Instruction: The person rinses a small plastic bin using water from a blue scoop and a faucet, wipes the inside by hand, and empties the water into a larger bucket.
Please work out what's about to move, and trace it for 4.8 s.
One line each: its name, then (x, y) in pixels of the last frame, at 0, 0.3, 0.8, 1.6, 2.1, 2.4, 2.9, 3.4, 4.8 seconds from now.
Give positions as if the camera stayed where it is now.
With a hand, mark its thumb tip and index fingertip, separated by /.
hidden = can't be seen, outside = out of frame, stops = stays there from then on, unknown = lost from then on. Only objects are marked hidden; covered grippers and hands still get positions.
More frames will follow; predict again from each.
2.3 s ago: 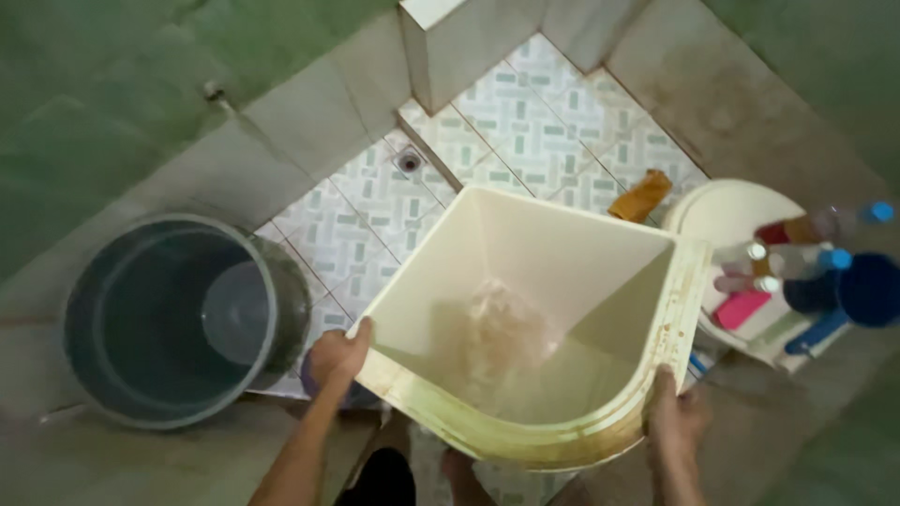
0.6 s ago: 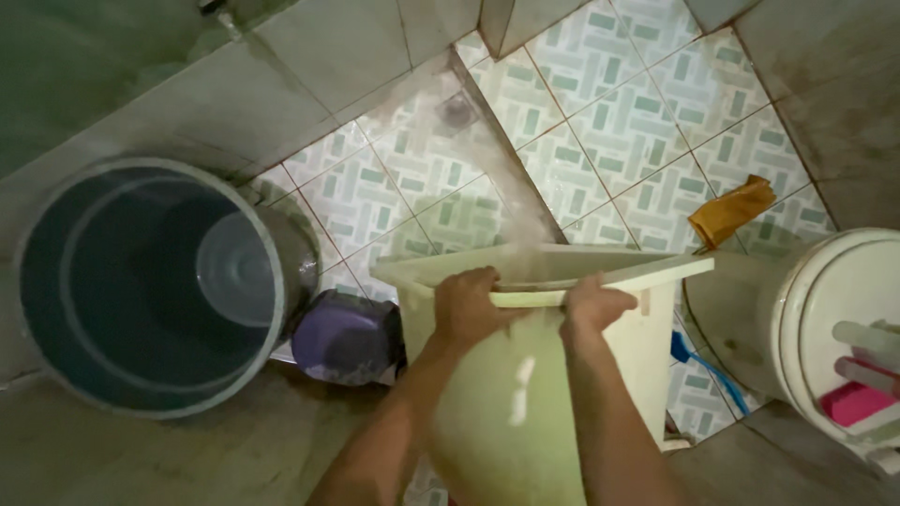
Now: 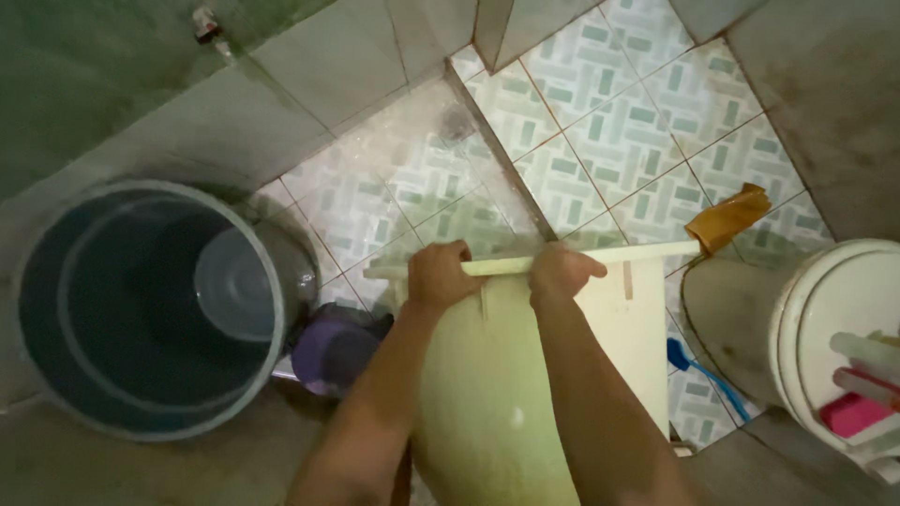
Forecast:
cream plastic corner bin: (541, 365) (545, 345) (568, 302) (583, 280) (541, 270) (534, 153) (671, 140) (626, 164) (624, 203)
left hand: (486, 279)/(465, 264) (468, 248)/(445, 242) (440, 194)/(415, 204) (436, 210)/(418, 227) (469, 286)/(443, 271) (611, 317)/(584, 272) (735, 330)/(759, 305) (701, 350)/(723, 315) outside
right hand: (560, 243)/(587, 266) (524, 201)/(555, 221) (472, 134)/(483, 162) (483, 158)/(491, 169) (573, 220)/(577, 227) (762, 203)/(735, 203) (899, 227)/(880, 225) (849, 306)/(818, 324) outside

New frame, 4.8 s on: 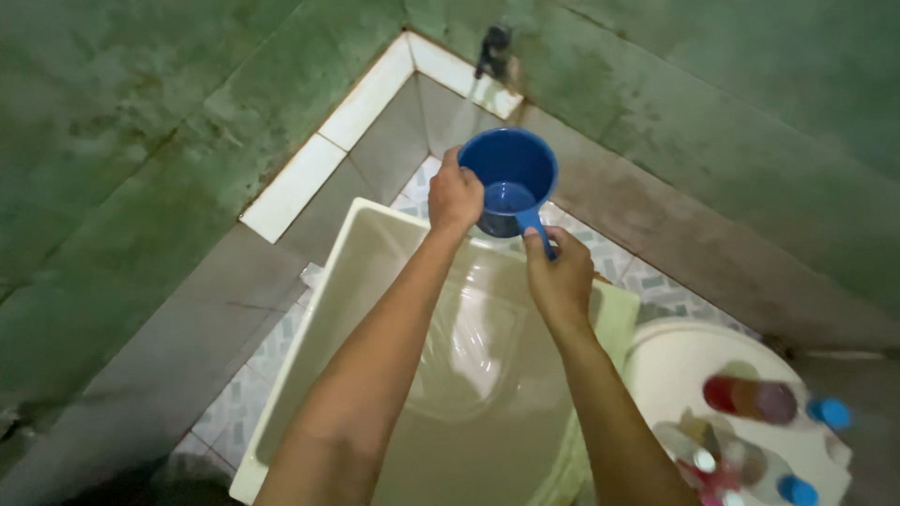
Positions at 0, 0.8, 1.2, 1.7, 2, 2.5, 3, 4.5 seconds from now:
blue plastic water scoop: (508, 180) (467, 129) (467, 107) (469, 111) (467, 113) (474, 106) (467, 102) (475, 96)
left hand: (465, 168)/(460, 145) (434, 115)/(425, 111) (434, 98)/(426, 90) (474, 110)/(453, 88) (469, 101)/(457, 89) (471, 98)/(454, 60) (424, 109)/(413, 107) (425, 116)/(420, 106)
right hand: (530, 231)/(537, 233) (495, 135)/(488, 150) (491, 120)/(489, 135) (484, 129)/(489, 147) (484, 130)/(485, 145) (494, 129)/(488, 146) (494, 126)/(489, 141) (500, 118)/(494, 133)

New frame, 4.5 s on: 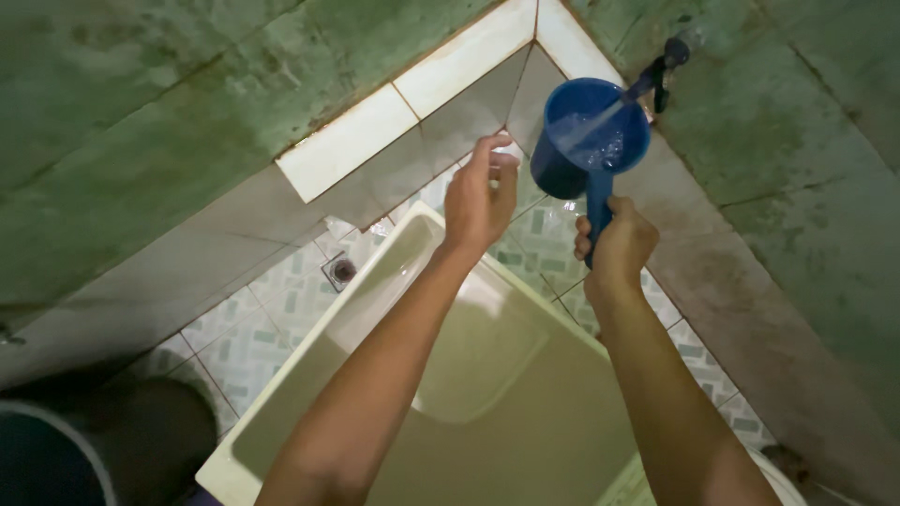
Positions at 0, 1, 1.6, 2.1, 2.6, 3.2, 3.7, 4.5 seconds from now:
blue plastic water scoop: (591, 138) (587, 209) (458, 360) (446, 406) (411, 412) (438, 403) (503, 424) (610, 208)
left hand: (510, 160)/(508, 140) (442, 219)/(440, 241) (408, 324)/(403, 297) (370, 365)/(370, 326) (372, 412)/(376, 391) (395, 359)/(416, 349) (420, 389)/(420, 387) (399, 164)/(482, 175)
right hand: (613, 196)/(597, 212) (614, 319)/(594, 304) (460, 400)/(460, 411) (481, 449)/(482, 460) (449, 493)/(447, 450) (466, 499)/(474, 487) (515, 449)/(510, 463) (658, 317)/(636, 311)

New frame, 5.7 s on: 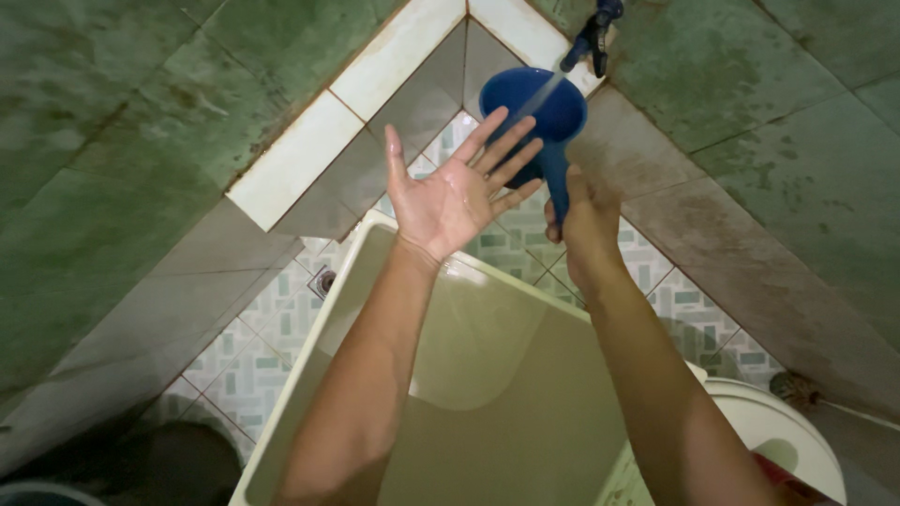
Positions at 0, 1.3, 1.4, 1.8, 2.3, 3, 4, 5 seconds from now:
blue plastic water scoop: (533, 124) (534, 118) (530, 117) (537, 112) (515, 290) (506, 365) (457, 398) outside
left hand: (381, 126)/(509, 108) (511, 136)/(511, 141) (508, 137)/(509, 147) (513, 138)/(508, 139) (396, 211)/(417, 217) (432, 300)/(438, 293) (428, 312)/(437, 317) outside
right hand: (575, 165)/(553, 185) (573, 189)/(549, 202) (569, 186)/(548, 192) (555, 178)/(561, 182) (532, 399)/(517, 401) (526, 408)/(517, 416) (483, 477)/(489, 444) outside

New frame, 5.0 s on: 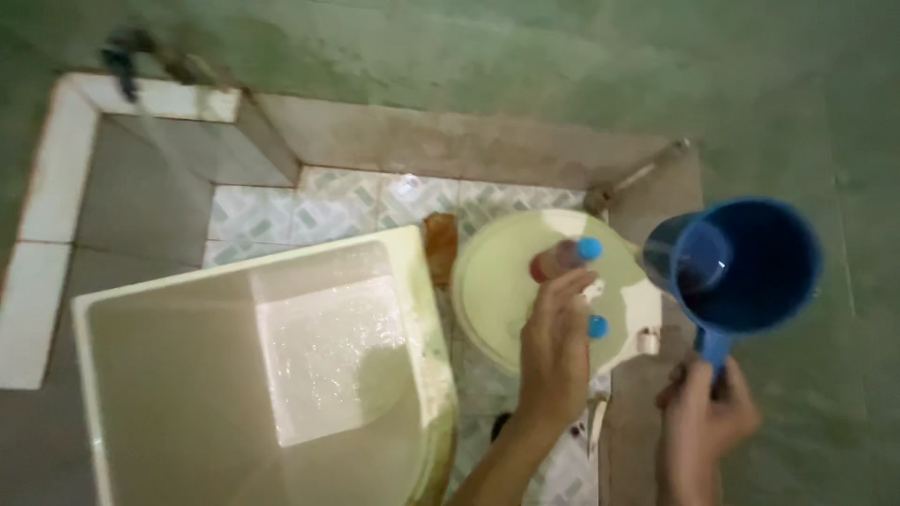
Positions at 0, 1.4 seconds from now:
blue plastic water scoop: (737, 267) (523, 311)
left hand: (574, 302)/(585, 275) (104, 448)/(94, 464)
right hand: (702, 360)/(691, 357) (357, 377)/(396, 334)

